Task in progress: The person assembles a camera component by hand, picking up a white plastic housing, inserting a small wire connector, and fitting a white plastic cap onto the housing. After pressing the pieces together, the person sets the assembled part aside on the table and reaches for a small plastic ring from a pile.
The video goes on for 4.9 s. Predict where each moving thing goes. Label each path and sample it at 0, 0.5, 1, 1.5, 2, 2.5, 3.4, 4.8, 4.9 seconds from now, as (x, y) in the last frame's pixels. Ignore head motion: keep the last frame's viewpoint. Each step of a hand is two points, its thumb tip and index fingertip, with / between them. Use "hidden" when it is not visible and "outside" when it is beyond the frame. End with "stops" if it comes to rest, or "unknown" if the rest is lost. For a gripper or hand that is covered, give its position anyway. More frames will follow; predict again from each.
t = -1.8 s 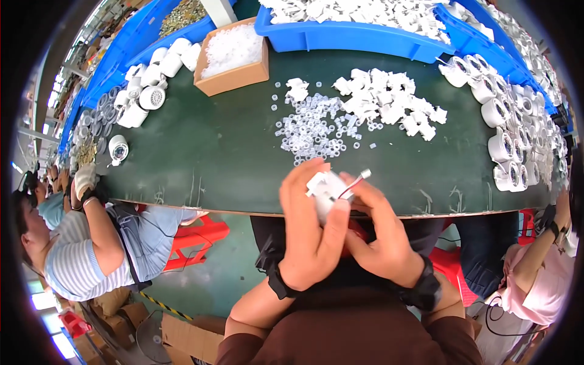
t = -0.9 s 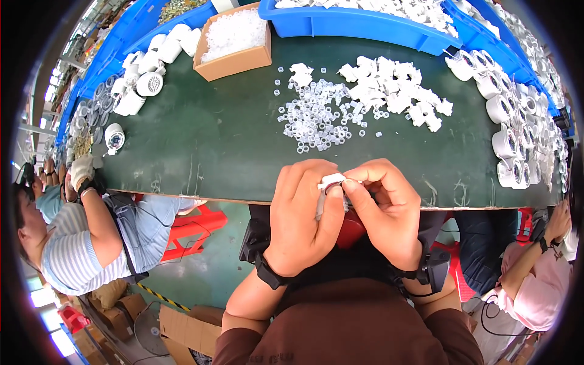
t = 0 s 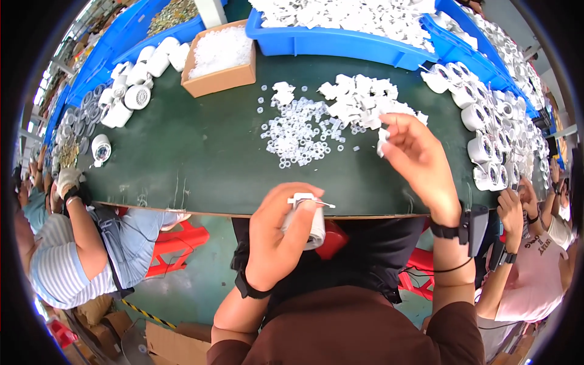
white camera housing with wire: (306, 222) (303, 226) (293, 195) (294, 196) (288, 202) (291, 205) (293, 210) stops
white plastic cap: (383, 141) (335, 197) (314, 194) (309, 199) (305, 205) (308, 207) (297, 198) (305, 206) (307, 204)
left hand: (309, 204)/(316, 200) (311, 205)/(320, 204) (297, 201)/(302, 178) (308, 211)/(302, 181) (306, 211)/(302, 186) (301, 216)/(304, 188) (303, 205)/(300, 189) (315, 206)/(308, 194) (313, 205)/(307, 194)
right hand: (386, 153)/(382, 122) (341, 210)/(329, 187) (317, 212)/(313, 181) (311, 219)/(315, 191) (309, 223)/(312, 200) (308, 224)/(315, 200) (316, 207)/(314, 197) (319, 197)/(314, 190) (324, 194)/(316, 186)

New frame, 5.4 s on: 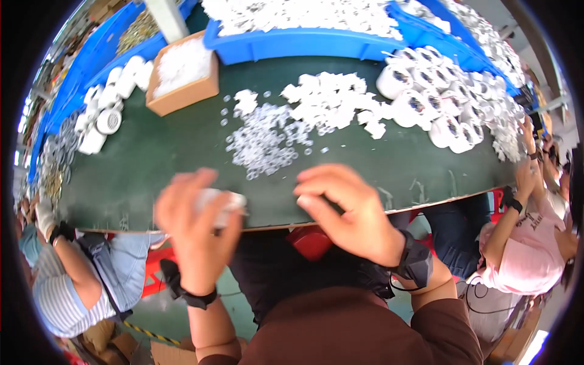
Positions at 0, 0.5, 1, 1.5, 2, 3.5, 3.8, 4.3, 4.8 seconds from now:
white camera housing with wire: (217, 208) (89, 171) (89, 171) (89, 171) (89, 171) (89, 171) (89, 171) (89, 171) hidden
white camera housing with wire: (408, 109) (413, 114) (276, 219) (276, 227) (287, 216) (269, 226) (255, 221) stops
white plastic cap: (375, 130) (375, 130) (375, 130) (375, 130) (375, 130) (384, 151) (390, 164) (335, 206) (270, 211)
left hand: (225, 212)/(222, 195) (237, 213)/(224, 189) (296, 231)/(275, 184) (287, 226)/(281, 202) (289, 216)/(288, 199) (265, 214)/(268, 207) (251, 206)/(253, 199) (257, 207)/(257, 197) (260, 211)/(256, 190)
right hand: (314, 193)/(310, 185) (403, 128)/(421, 100) (321, 222)/(328, 173) (299, 228)/(293, 217) (299, 210)/(294, 202) (388, 157)/(381, 137) (398, 168)/(388, 149) (340, 212)/(330, 182) (283, 223)/(265, 192)

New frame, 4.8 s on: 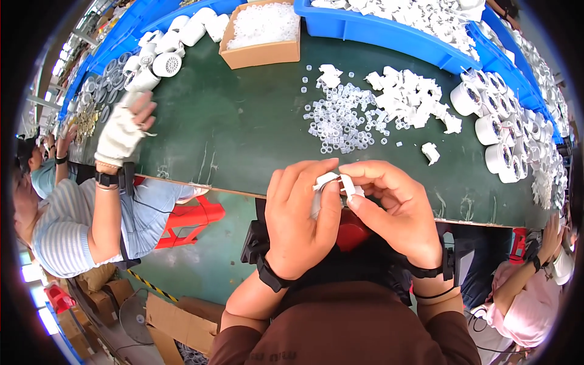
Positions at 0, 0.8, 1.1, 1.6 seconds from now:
white camera housing with wire: (322, 192) (315, 201) (320, 202) (342, 199)
white plastic cap: (350, 187) (323, 193) (327, 189) (354, 187)
left hand: (330, 186)/(332, 164) (333, 199)/(326, 170) (331, 200)/(327, 177) (347, 198)/(349, 179)
right hand: (351, 203)/(343, 168) (336, 204)/(336, 178) (345, 194)/(342, 183) (400, 149)/(400, 138)

